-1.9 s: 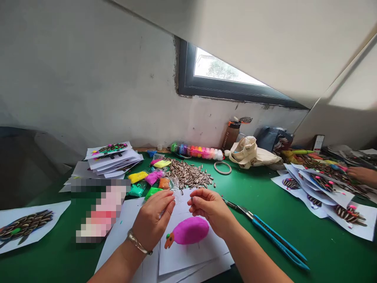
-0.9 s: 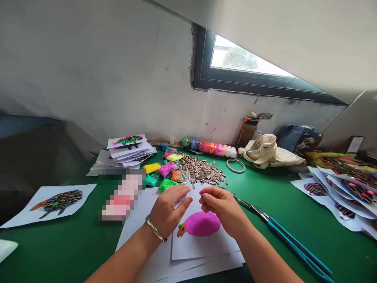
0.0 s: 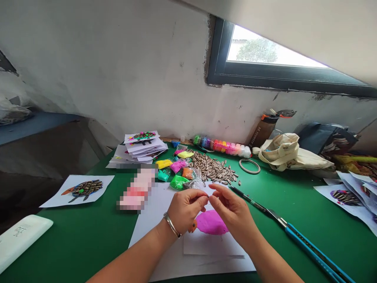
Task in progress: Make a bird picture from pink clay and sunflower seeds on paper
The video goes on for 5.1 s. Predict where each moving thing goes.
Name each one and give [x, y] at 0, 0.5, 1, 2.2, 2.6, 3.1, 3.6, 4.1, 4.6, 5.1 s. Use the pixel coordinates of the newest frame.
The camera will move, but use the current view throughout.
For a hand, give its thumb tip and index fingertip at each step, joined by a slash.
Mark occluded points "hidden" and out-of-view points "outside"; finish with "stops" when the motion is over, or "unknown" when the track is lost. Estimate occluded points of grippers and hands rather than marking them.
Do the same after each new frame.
small dark gray clay piece: [209, 197] [208, 198] [208, 201] [207, 204] [209, 206] [212, 198] [216, 192] [213, 195] stops
left hand: [210, 197]/[211, 201] [213, 198]/[211, 206] [214, 201]/[209, 212] [213, 206]/[208, 214] [211, 208]/[208, 213] [210, 198]/[204, 205] [210, 197]/[205, 201] stops
right hand: [210, 196]/[207, 193] [210, 198]/[205, 198] [212, 202]/[207, 206] [211, 206]/[207, 211] [214, 207]/[211, 212] [214, 198]/[213, 203] [218, 192]/[214, 194] [214, 194]/[212, 200] [214, 195]/[211, 198] [213, 196]/[209, 196]

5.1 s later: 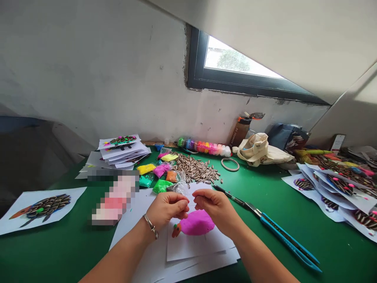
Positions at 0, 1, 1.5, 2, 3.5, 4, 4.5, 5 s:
small dark gray clay piece: [194, 197] [200, 198] [209, 222] [202, 234] [204, 237] stops
right hand: [196, 198]/[192, 199] [198, 209]/[198, 216] [212, 225]/[207, 224] [208, 234]/[201, 237] [216, 247]/[204, 241] [216, 249]/[204, 242] [210, 253]/[200, 242] [211, 251]/[202, 238]

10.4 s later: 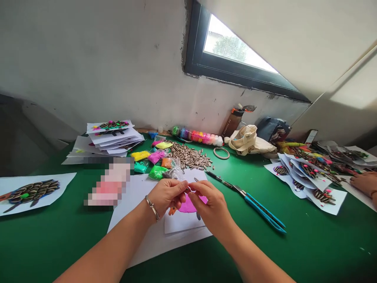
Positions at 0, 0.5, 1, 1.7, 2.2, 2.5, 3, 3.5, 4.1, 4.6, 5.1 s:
small dark gray clay piece: [189, 188] [193, 196] [187, 213] stops
left hand: [192, 182]/[188, 196] [192, 181]/[190, 194] [188, 186]/[183, 198] [187, 188]/[182, 200] [186, 188]/[183, 199] [187, 188]/[183, 199] [186, 188]/[184, 199] [185, 207]/[189, 201] [185, 213]/[189, 204] stops
right hand: [192, 194]/[186, 190] [197, 199]/[191, 199] [194, 212]/[187, 214] [197, 223]/[187, 215] [197, 229]/[187, 219] [190, 229]/[186, 217] [192, 226]/[188, 216] [195, 226]/[189, 218] [192, 229]/[187, 217] stops

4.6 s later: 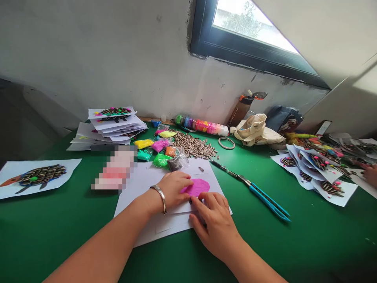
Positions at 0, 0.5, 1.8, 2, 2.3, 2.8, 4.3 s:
right hand: [195, 214]/[191, 201] [195, 213]/[190, 203] [195, 215]/[188, 206] [196, 215]/[188, 205] [199, 213]/[191, 203] [207, 210]/[201, 200] [202, 211]/[199, 198]

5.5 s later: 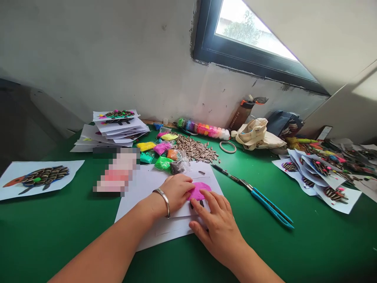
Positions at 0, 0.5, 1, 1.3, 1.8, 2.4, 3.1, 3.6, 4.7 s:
striped sunflower seed: [201, 173] [201, 173] [201, 173] [201, 173] [201, 173] [200, 171] [208, 199] stops
left hand: [191, 191]/[195, 192] [191, 191]/[194, 193] [191, 191]/[195, 192] [189, 190]/[195, 191] [182, 186]/[195, 185] [182, 177]/[189, 180] [196, 211]/[201, 190] stops
right hand: [194, 219]/[191, 200] [194, 222]/[192, 205] [200, 219]/[196, 205] [208, 209]/[203, 203] [214, 191]/[207, 186] [204, 170]/[201, 174] [211, 197]/[208, 203] [208, 196]/[206, 203] [213, 199]/[210, 204]

